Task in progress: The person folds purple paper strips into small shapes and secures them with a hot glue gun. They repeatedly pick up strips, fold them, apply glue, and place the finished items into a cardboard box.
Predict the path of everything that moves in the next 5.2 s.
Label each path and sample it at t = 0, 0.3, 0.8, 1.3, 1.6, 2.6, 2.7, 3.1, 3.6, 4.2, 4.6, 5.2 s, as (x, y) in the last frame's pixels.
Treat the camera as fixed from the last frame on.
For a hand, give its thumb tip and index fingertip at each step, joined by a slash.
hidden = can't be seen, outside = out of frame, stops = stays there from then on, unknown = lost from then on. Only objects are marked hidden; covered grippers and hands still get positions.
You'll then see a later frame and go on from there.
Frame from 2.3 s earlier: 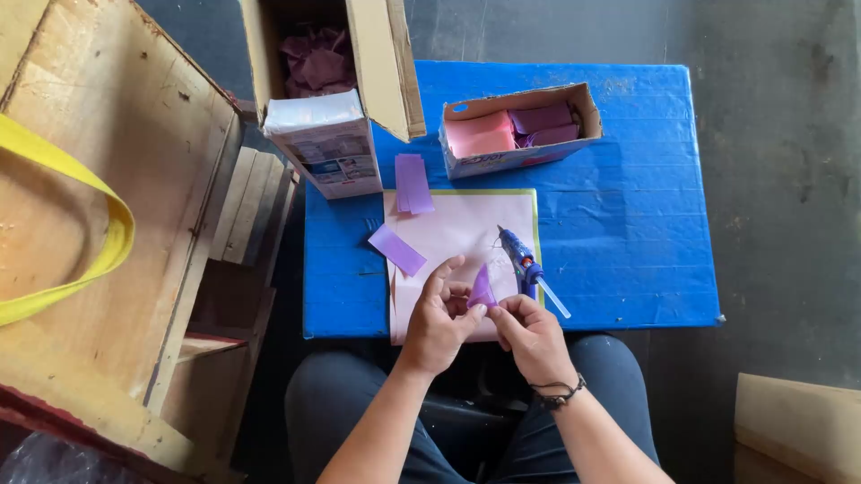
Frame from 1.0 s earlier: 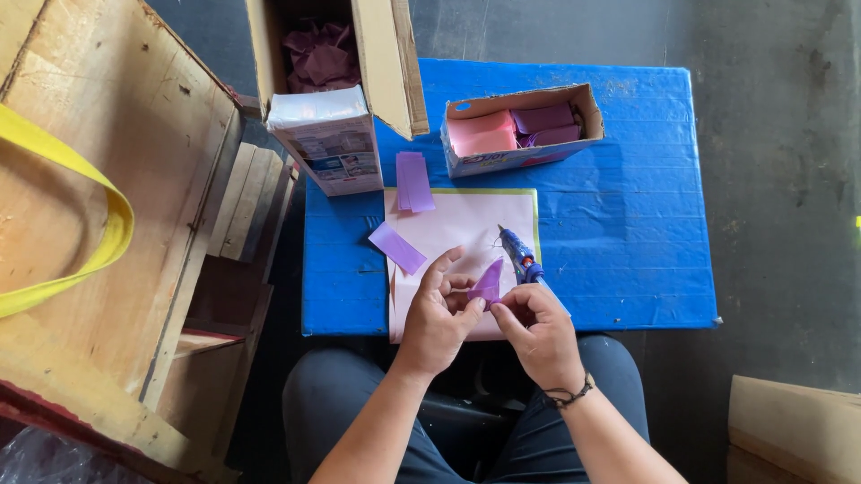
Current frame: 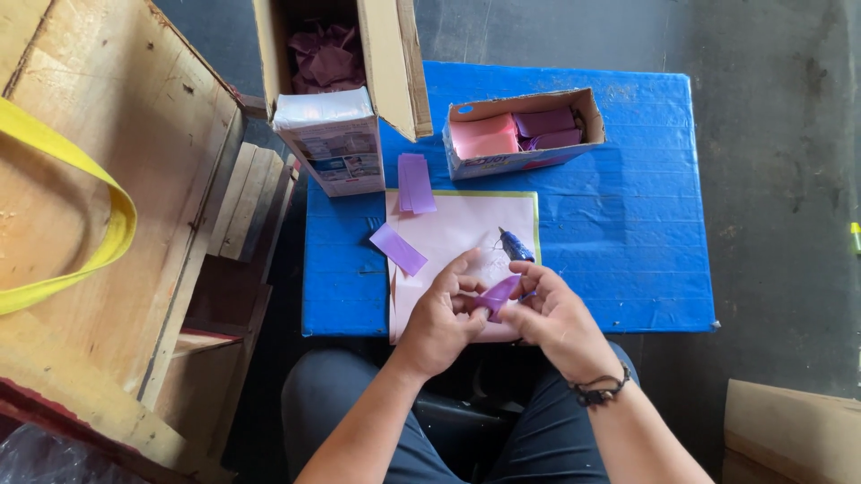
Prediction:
purple paper strip: (498, 296) (494, 300) (486, 315) (482, 311) (492, 322) (547, 377) (553, 391) (560, 411) (562, 422) (571, 410) (560, 402) (370, 175)
left hand: (483, 313)/(471, 246) (498, 322)/(487, 276) (503, 323)/(506, 321) (493, 321)/(500, 314) (493, 331)/(498, 326) (542, 398)/(538, 388) (533, 399)/(537, 397) (544, 421)/(545, 413) (552, 421)/(553, 412) (565, 438)/(563, 423) (551, 428)/(549, 425) (361, 181)/(355, 198)
right hand: (500, 308)/(511, 268) (514, 280)/(511, 274) (503, 311)/(500, 306) (509, 327)/(492, 316) (520, 319)/(513, 293) (546, 397)/(540, 408) (543, 410)/(545, 422) (563, 410)/(556, 414) (579, 414)/(557, 412) (570, 414)/(551, 406) (567, 410)/(547, 401) (633, 338)/(632, 368)

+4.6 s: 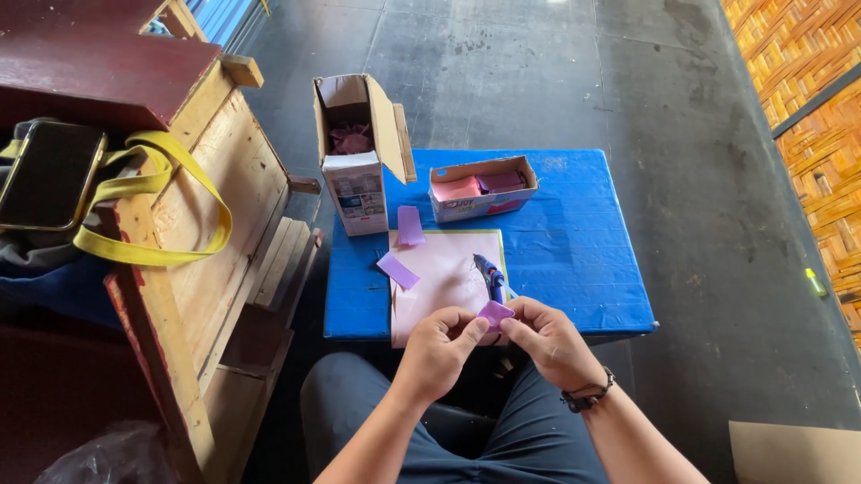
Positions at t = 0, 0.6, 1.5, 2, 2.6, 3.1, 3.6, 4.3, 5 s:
purple paper strip: (495, 315) (376, 190) hidden hidden hidden hidden hidden hidden hidden
purple paper strip: (397, 270) (397, 270) (414, 278) (432, 288) stops
blue hot glue gun: (492, 276) (492, 276) (492, 276) (492, 276) (487, 278) (467, 286) (463, 281) stops
left hand: (486, 322)/(489, 328) (371, 190)/(367, 207) (425, 303)/(425, 295) (434, 302)/(426, 276) stops
right hand: (502, 323)/(492, 324) (578, 322)/(582, 348) (565, 351)/(572, 354) (520, 326)/(534, 310) (483, 295)/(496, 299) (466, 305)/(482, 311) (461, 300)/(476, 307) stops

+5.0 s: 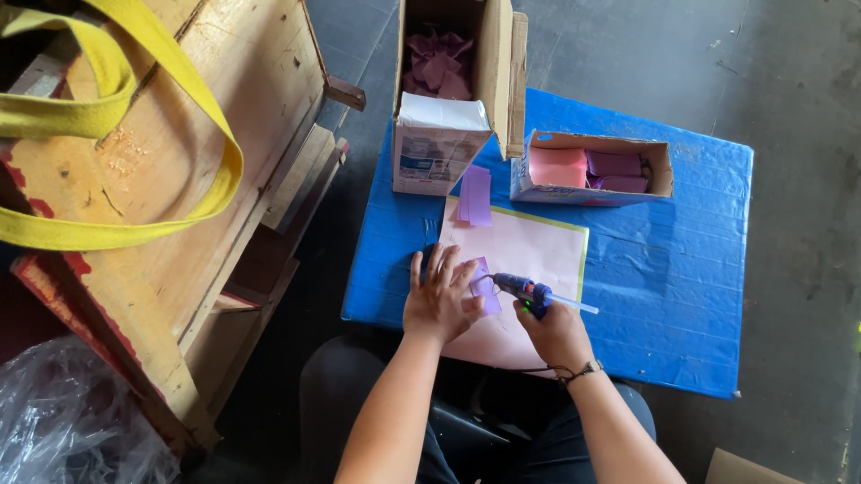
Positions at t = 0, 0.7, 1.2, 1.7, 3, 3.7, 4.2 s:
blue hot glue gun: (526, 290) (527, 292) (528, 300) (526, 295) (530, 305) (534, 322) (570, 290)
right hand: (517, 309)/(534, 323) (517, 310)/(535, 328) (519, 318)/(538, 336) (516, 313)/(532, 318) (522, 323)/(539, 335) (527, 343)/(547, 350) (552, 299)/(571, 311)

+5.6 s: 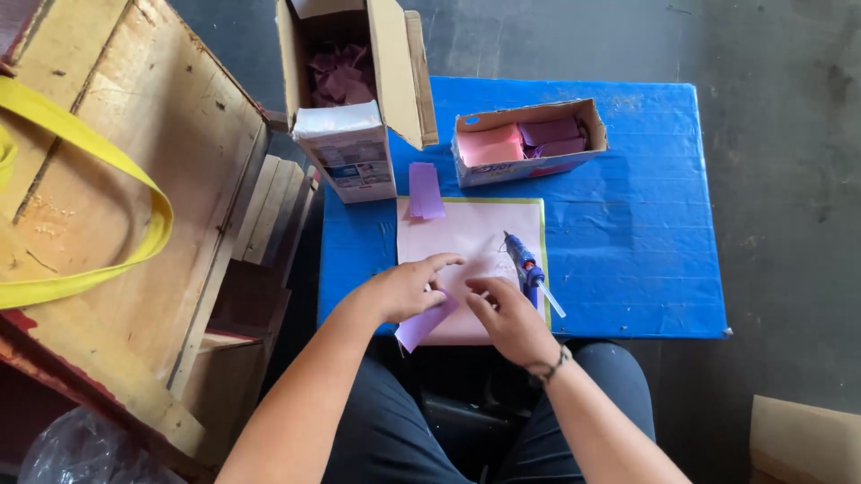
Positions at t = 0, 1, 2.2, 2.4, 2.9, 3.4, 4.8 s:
purple paper strip: (425, 320) (452, 297) (447, 300) (447, 299) (453, 296) (458, 297) (526, 402)
left hand: (441, 300)/(462, 262) (434, 297)/(447, 295) (435, 299)/(449, 293) (434, 298)/(448, 293) (443, 293)/(454, 298) (449, 288)/(458, 292) (522, 402)/(504, 335)
right hand: (465, 293)/(464, 283) (472, 289)/(471, 287) (475, 297)/(468, 302) (474, 299)/(469, 303) (482, 304)/(469, 303) (485, 311)/(461, 293) (548, 455)/(557, 460)

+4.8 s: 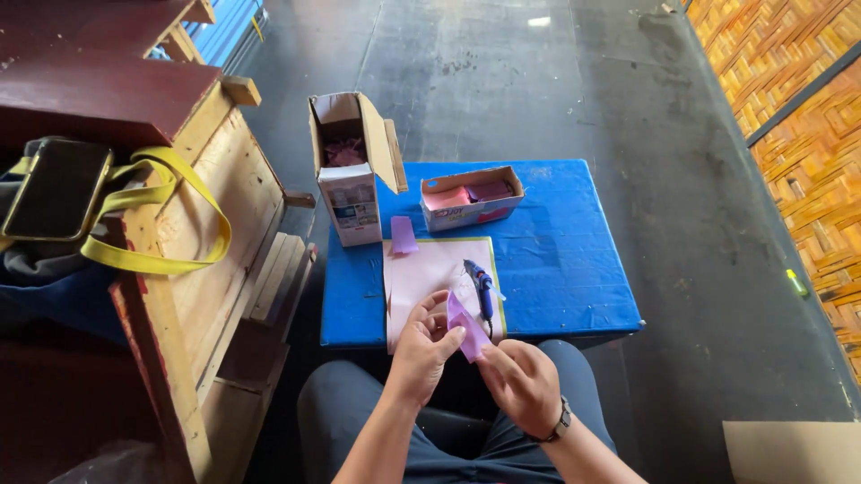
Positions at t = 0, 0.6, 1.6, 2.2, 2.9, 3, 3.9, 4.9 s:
purple paper strip: (465, 327) (470, 330) (472, 334) (472, 332) (467, 328) (469, 326) (482, 324) (491, 333)
left hand: (464, 328)/(451, 293) (475, 340)/(459, 302) (481, 351)/(463, 307) (479, 350)/(463, 307) (473, 346)/(458, 301) (477, 347)/(461, 303) (478, 346)/(466, 306) (495, 350)/(495, 323)
right hand: (484, 361)/(485, 350) (489, 357)/(496, 354) (489, 351)/(489, 356) (506, 346)/(490, 350) (498, 364)/(490, 346) (498, 359)/(489, 349) (488, 345)/(489, 337) (508, 313)/(501, 310)

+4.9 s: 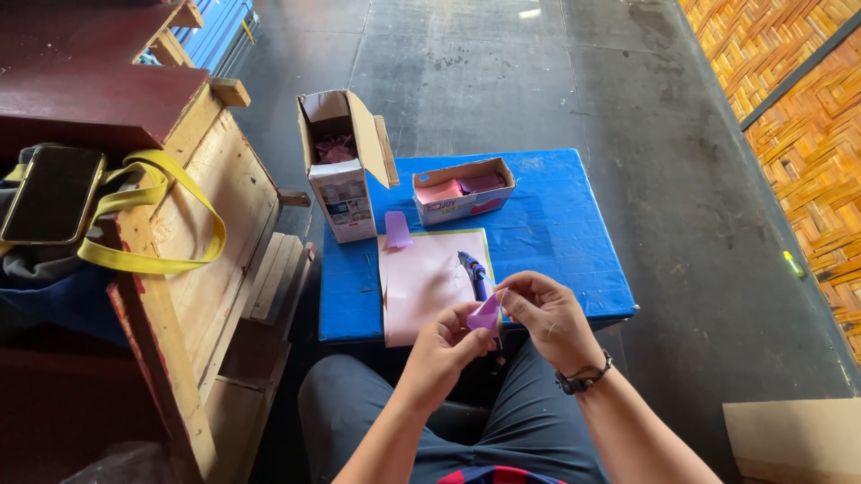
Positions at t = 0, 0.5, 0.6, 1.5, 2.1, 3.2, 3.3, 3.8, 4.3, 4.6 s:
purple paper strip: (486, 315) (478, 317) (477, 318) (480, 323) (488, 325) stops
left hand: (489, 331)/(489, 306) (490, 332)/(495, 322) (489, 331)/(495, 324) (485, 337)/(496, 329) (492, 337)/(495, 340) (495, 334)/(499, 335) (495, 336)/(499, 335) (497, 336)/(500, 335) (491, 332)/(496, 330) (487, 328)/(493, 327)
right hand: (501, 295)/(495, 292) (501, 322)/(497, 311) (498, 325)/(494, 314) (496, 326)/(494, 326) (502, 328)/(499, 330) (503, 328)/(502, 333) (503, 328)/(501, 333) (503, 324)/(499, 331) (501, 322)/(504, 332) (496, 331)/(499, 340)

